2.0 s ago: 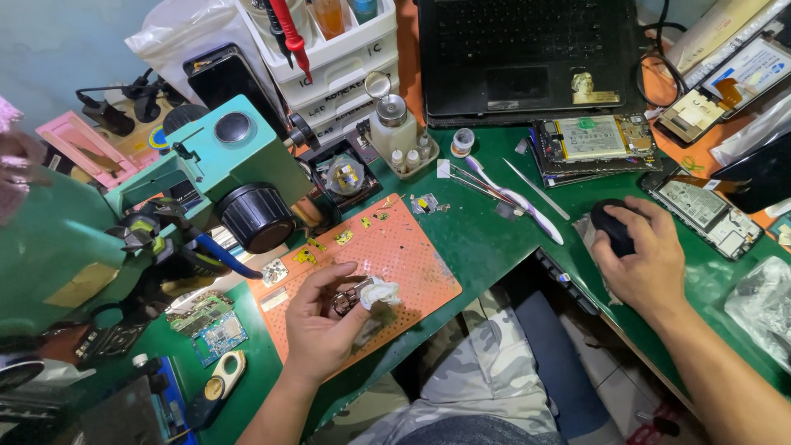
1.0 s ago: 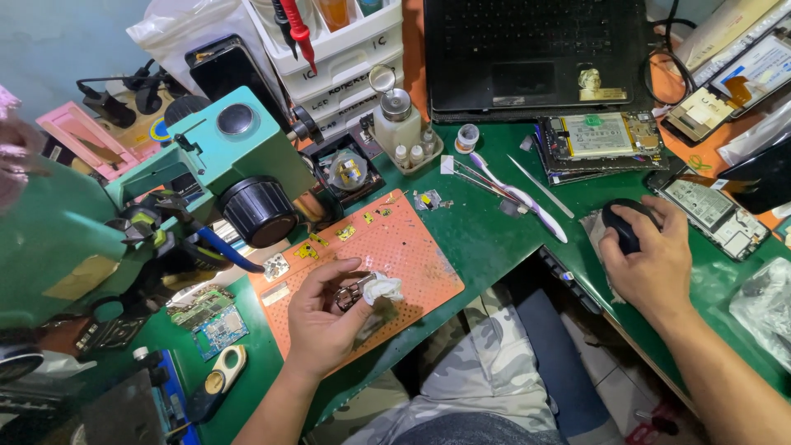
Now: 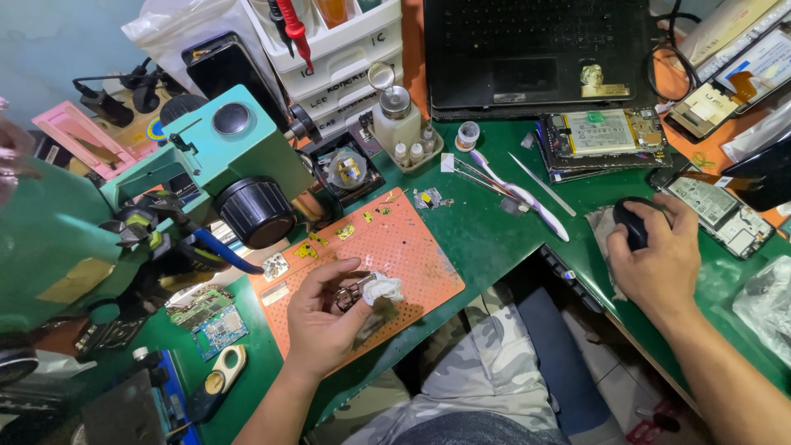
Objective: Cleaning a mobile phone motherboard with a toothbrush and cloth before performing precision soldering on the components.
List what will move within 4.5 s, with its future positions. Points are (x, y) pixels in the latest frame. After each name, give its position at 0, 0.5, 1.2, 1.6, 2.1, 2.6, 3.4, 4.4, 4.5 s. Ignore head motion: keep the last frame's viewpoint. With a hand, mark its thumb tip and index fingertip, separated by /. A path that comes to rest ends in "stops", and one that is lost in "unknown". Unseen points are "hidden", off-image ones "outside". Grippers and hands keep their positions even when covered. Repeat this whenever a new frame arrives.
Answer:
phone motherboard: (351, 295) (351, 295) (351, 295) (351, 295) (351, 295) (356, 283) (370, 354) (349, 317) (346, 318)
crumpled white tissue: (382, 289) (382, 289) (382, 289) (382, 289) (382, 289) (390, 283) (434, 343) (413, 305) (407, 308)
left hand: (375, 297)/(357, 265) (375, 297)/(357, 266) (376, 297)/(357, 264) (377, 298)/(357, 263) (376, 297)/(357, 263) (381, 296)/(350, 244) (368, 367)/(347, 325) (356, 329)/(330, 298) (352, 330)/(328, 300)
right hand: (624, 227)/(629, 205) (624, 226)/(629, 206) (620, 229)/(628, 204) (618, 231)/(623, 209) (618, 229)/(618, 209) (562, 280)/(566, 254) (427, 350)/(424, 327) (412, 330)/(402, 309) (403, 327)/(398, 293)

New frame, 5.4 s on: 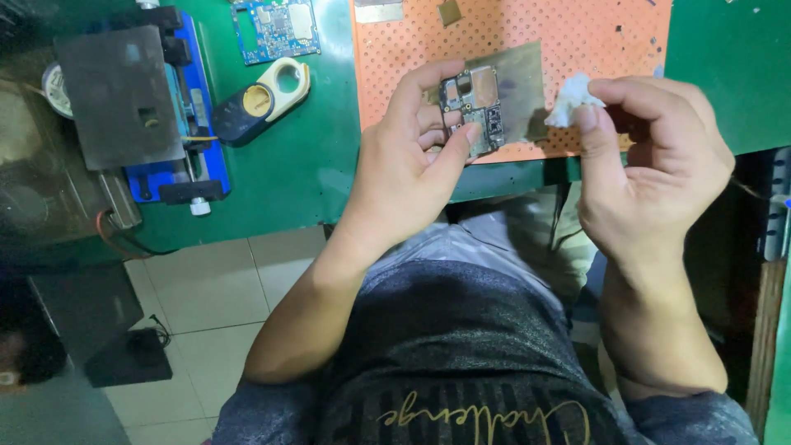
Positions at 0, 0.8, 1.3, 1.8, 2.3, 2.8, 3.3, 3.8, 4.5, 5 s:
phone motherboard: (472, 110) (472, 112) (481, 132) (463, 138) (465, 156) (448, 150) (504, 151) (509, 164) (493, 170) (486, 172)
crumpled white tissue: (573, 101) (509, 114) (491, 158) outside stops
green rubber air blower: hidden hidden hidden hidden hidden outside hidden hidden (637, 192) (606, 222)
left hand: (471, 130)/(457, 71) (472, 143)/(472, 84) (470, 158)/(476, 85) (464, 154)/(444, 95) (486, 185)/(484, 108) (461, 184)/(439, 111) (520, 183)/(519, 103) (511, 200)/(523, 121) (510, 209)/(526, 132) (495, 209)/(523, 135)
right hand: (589, 101)/(595, 92) (495, 127)/(494, 121) (526, 138)/(523, 135) outside (777, 47)/(738, 92) outside unknown

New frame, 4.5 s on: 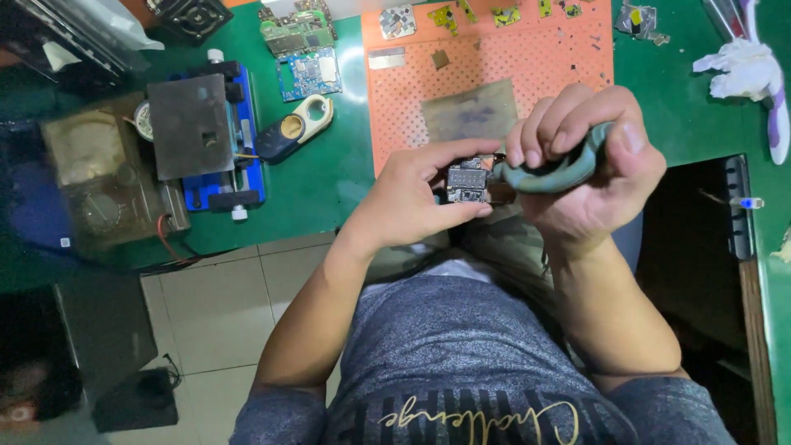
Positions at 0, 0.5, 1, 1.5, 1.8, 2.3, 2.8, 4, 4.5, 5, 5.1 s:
phone motherboard: (475, 180) (468, 182) (461, 184) (464, 183) (458, 185) (473, 185) (475, 186) (488, 188) (490, 182) (487, 206) (488, 207)
green rubber air blower: (559, 168) (545, 197) (514, 183) (521, 188) (512, 203) (555, 190) (558, 200) (608, 171) (624, 172) (656, 190) (658, 198)
left hand: (491, 212)/(498, 149) (479, 212)/(495, 151) (486, 212)/(485, 160) (476, 209)/(493, 149) (480, 212)/(495, 154) (481, 211)/(499, 149) (489, 214)/(498, 154) (490, 197)/(451, 223) (491, 208)/(467, 219) (469, 190)/(495, 179) (445, 196)/(495, 180)
right hand: (615, 136)/(566, 149) (603, 163)/(574, 194) (565, 148)/(515, 151) (585, 154)/(526, 164) (552, 170)/(520, 197) (621, 170)/(559, 167) (619, 172)/(580, 196) (716, 138)/(627, 129) (737, 137)/(646, 135) (765, 164)/(679, 157) (768, 171)/(683, 168)

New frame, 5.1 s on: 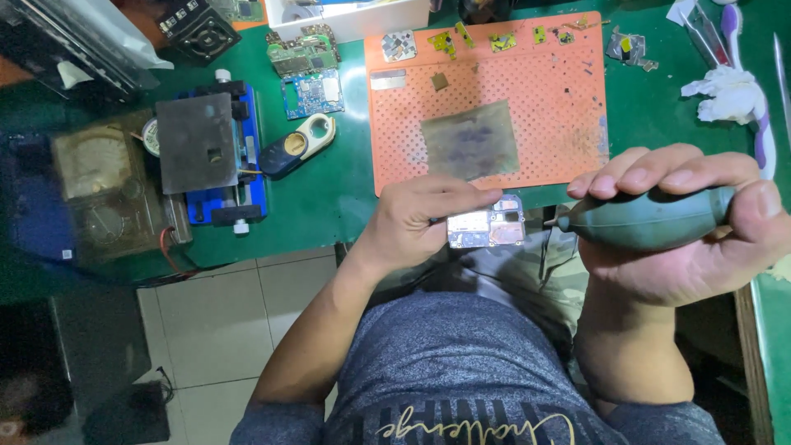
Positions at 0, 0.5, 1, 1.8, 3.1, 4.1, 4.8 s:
phone motherboard: (486, 222) (483, 225) (483, 195) (470, 163) (434, 180) (436, 167) (447, 168)
crumpled white tissue: (727, 94) (727, 94) (727, 94) (727, 94) (489, 188) (448, 185) (456, 188)
green rubber air blower: (645, 218) (573, 251) outside hidden outside outside outside
left hand: (444, 211)/(492, 196) (452, 208)/(496, 196) (437, 208)/(483, 168) (456, 185)/(442, 127) (444, 203)/(427, 152) (450, 207)/(432, 148) (454, 208)/(440, 152)
right hand: (750, 193)/(671, 188) (641, 238)/(599, 251) outside (738, 123)/(782, 89) (474, 213)/(483, 207) (526, 226)/(521, 196) outside

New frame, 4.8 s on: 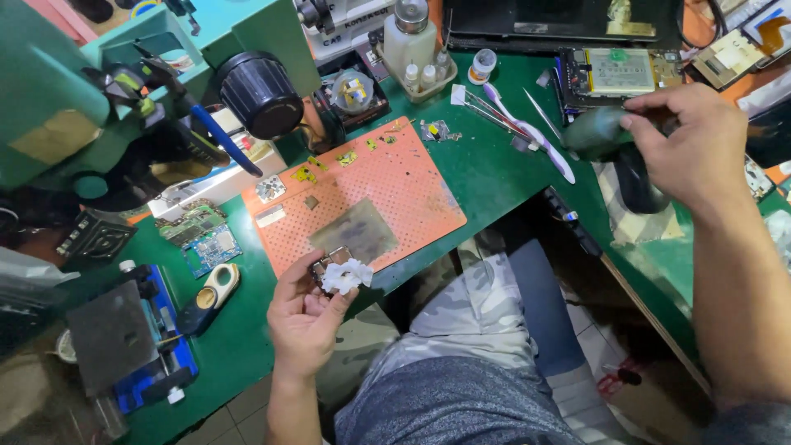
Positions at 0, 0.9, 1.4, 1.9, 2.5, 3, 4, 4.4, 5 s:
phone motherboard: (331, 265) (332, 268) (323, 267) (324, 269) (325, 269) (326, 267) (354, 267) (373, 278) (366, 276)
crumpled white tissue: (347, 276) (347, 277) (338, 276) (339, 277) (341, 276) (341, 274) (390, 278) (396, 290) (389, 297)
green rubber air blower: (598, 131) (520, 71) stops
left hand: (349, 293)/(321, 255) (349, 294)/(326, 257) (342, 292)/(313, 257) (343, 294)/(314, 258) (343, 293)/(315, 257) (344, 289)/(318, 254) (351, 284)/(330, 257) (369, 298)/(346, 266) (379, 301)/(344, 272)
right hand: (629, 116)/(630, 103) (604, 179)/(632, 142) (616, 180)/(620, 152) (618, 182)/(623, 153) (618, 181)/(621, 153) (618, 178)/(644, 140) (403, 280)/(404, 267) (393, 292)/(392, 289) (390, 296)/(393, 282)

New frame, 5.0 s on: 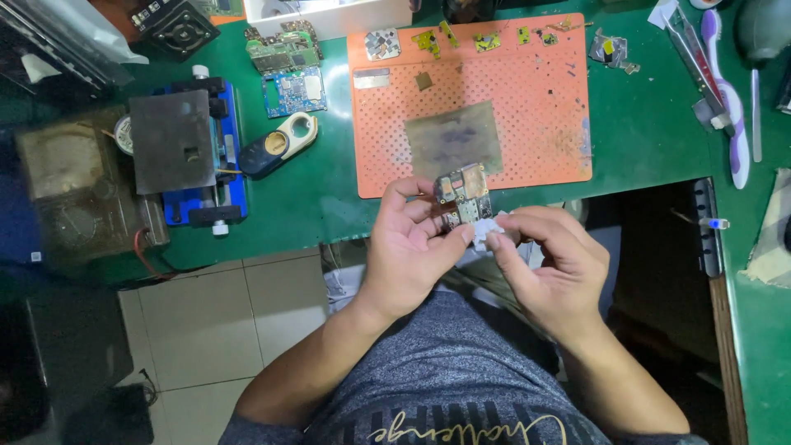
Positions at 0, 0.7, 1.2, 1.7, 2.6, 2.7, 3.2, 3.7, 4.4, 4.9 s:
phone motherboard: (465, 199) (459, 194) (464, 144) (458, 158) (454, 149) (454, 149) (456, 152) (447, 145) (371, 67) (369, 66)
crumpled white tissue: (489, 234) (482, 237) (737, 75) (723, 81) stops
small clear box of amber flux: hidden hidden hidden hidden (593, 4) (507, 89) (480, 96) (515, 86) (530, 119) (542, 146)
stained grey square cloth: (454, 141) (454, 141) (454, 141) (454, 141) (454, 141) (454, 141) (454, 141) (454, 141) (449, 151) (404, 305)
left hand: (469, 232)/(440, 184) (465, 226)/(439, 174) (457, 148)/(471, 114) (450, 187)/(466, 136) (449, 176)/(453, 106) (445, 171)/(451, 97) (439, 151)/(431, 97) (435, 146)/(431, 129) (364, 80)/(334, 52) (363, 75)/(322, 39)
right hand: (488, 233)/(501, 219) (491, 236)/(491, 234) (715, 83)/(790, 26) outside (615, 37)/outside (523, 103)/(520, 76) (499, 99)/(492, 77) (530, 101)/(529, 78) (482, 105)/(489, 105) (420, 280)/(403, 256)

